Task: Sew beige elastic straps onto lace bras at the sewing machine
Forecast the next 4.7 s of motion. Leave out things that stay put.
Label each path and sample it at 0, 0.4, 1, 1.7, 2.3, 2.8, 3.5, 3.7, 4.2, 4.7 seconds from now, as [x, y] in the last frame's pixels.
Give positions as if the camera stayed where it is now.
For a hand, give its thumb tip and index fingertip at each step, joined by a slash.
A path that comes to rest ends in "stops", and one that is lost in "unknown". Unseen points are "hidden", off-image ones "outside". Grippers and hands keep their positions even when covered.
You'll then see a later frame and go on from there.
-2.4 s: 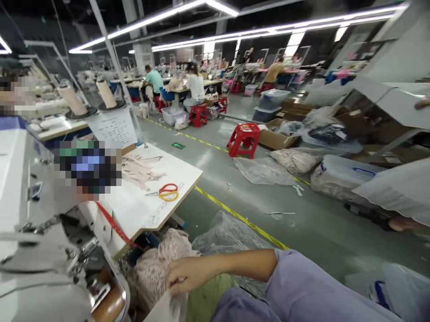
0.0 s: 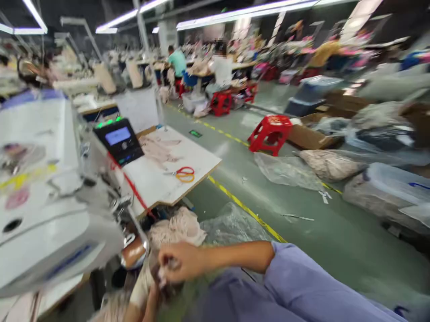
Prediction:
beige lace bra: [156, 276] [136, 292] [140, 288] [141, 287] [146, 282] [146, 281] [147, 280] [149, 275] [152, 270] [150, 271]
right hand: [168, 278]/[166, 269] [162, 275]/[156, 280] [158, 273]/[158, 274] [157, 272]/[158, 275] [161, 269]/[162, 272] [166, 271]/[166, 275] [170, 263]/[164, 262] [172, 266]/[167, 264] [172, 268]/[167, 265] [165, 272]/[165, 273]

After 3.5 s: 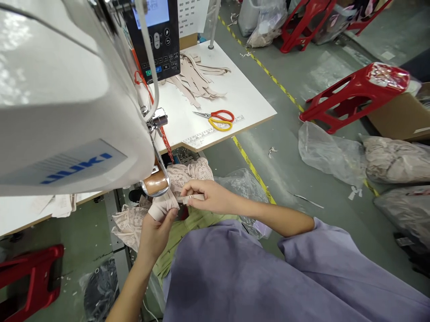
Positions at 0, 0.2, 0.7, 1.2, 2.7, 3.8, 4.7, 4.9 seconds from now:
beige lace bra: [163, 207] [167, 204] [170, 201] [168, 201] [154, 193] [152, 188] [160, 183] [160, 188]
left hand: [176, 208]/[178, 205] [181, 209]/[183, 205] [184, 208]/[185, 198] [178, 205]/[178, 209] [157, 206]/[158, 191] [158, 202]/[160, 184] [158, 205]/[160, 186] [157, 204]/[156, 185]
right hand: [189, 200]/[183, 198] [191, 203]/[186, 200] [190, 205]/[185, 201] [184, 207]/[182, 207] [161, 183]/[167, 184] [167, 174]/[162, 176] [174, 169]/[163, 157] [154, 159]/[150, 149]

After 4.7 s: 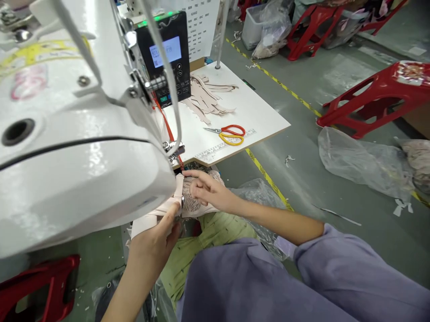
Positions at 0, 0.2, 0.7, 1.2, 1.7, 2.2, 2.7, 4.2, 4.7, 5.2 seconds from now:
beige lace bra: [176, 202] [176, 206] [187, 206] [186, 203] [181, 204] [180, 204] [192, 217] [197, 207] [186, 220] [187, 219]
red and yellow scissors: [228, 134] [228, 134] [228, 134] [228, 134] [228, 134] [228, 134] [228, 134] [228, 134] [236, 157] [207, 227]
left hand: [174, 224]/[176, 205] [174, 223]/[172, 203] [177, 218]/[165, 200] [178, 217]/[166, 198] [178, 216]/[164, 197] [179, 218]/[160, 201] [226, 250]/[193, 219] [181, 221]/[183, 229] [173, 223]/[179, 225] [176, 221]/[183, 227]
right hand: [190, 189]/[179, 176] [171, 180]/[166, 169] [164, 175]/[161, 172] [164, 175]/[159, 170] [166, 175]/[157, 166] [165, 175]/[159, 162] [200, 210]/[197, 214] [214, 168]/[206, 166] [235, 161]/[236, 157] [212, 234]/[205, 221]

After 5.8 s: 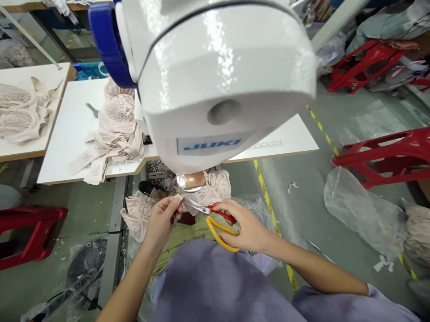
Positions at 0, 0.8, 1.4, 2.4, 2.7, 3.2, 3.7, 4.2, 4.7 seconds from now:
beige lace bra: [189, 202] [188, 204] [196, 208] [202, 202] [193, 187] [196, 187] [205, 190] [198, 184] [195, 186]
red and yellow scissors: [215, 219] [213, 212] [254, 118] stops
left hand: [180, 198]/[180, 208] [179, 199]/[179, 209] [196, 208]/[196, 220] [221, 238]/[193, 193] [196, 202]/[199, 179] [191, 197]/[188, 177] stops
right hand: [222, 232]/[213, 211] [214, 216]/[207, 206] [208, 208]/[199, 200] [213, 181]/[211, 183] [205, 157]/[202, 157] [193, 152]/[188, 144] unknown

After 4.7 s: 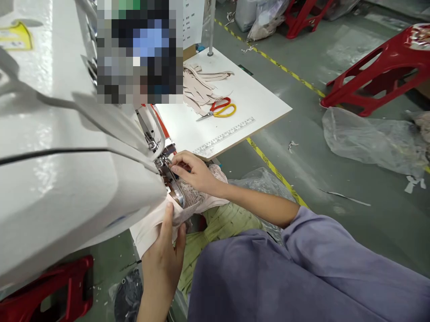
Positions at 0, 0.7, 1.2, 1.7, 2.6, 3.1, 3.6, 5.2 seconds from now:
beige lace bra: [176, 211] [172, 211] [184, 219] [210, 212] [204, 220] [211, 213] [231, 202] [153, 237]
left hand: [178, 226]/[169, 204] [184, 223]/[160, 202] unknown
right hand: [173, 168]/[172, 168] [182, 185]/[180, 182] [193, 212]/[193, 207] [209, 212]/[209, 218] [216, 240]/[214, 238] [210, 220]/[210, 222] unknown

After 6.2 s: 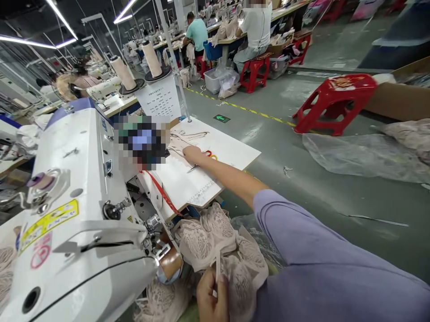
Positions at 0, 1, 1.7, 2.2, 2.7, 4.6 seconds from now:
beige lace bra: [239, 282] [214, 310] [187, 310] [185, 317] [185, 321] [186, 313]
beige elastic strap: hidden [202, 261] [176, 264] [177, 269] [181, 249] [177, 265]
left hand: [219, 273]/[223, 293] [205, 285]/[215, 283] [172, 286]/[171, 265] [169, 287]/[174, 271] [170, 286]/[173, 271] [171, 288]/[171, 266]
right hand: [177, 155]/[178, 153] [204, 259]/[201, 271] [168, 242]/[175, 241] [170, 243]/[175, 242] [180, 270]/[181, 269] [163, 240]/[168, 238]

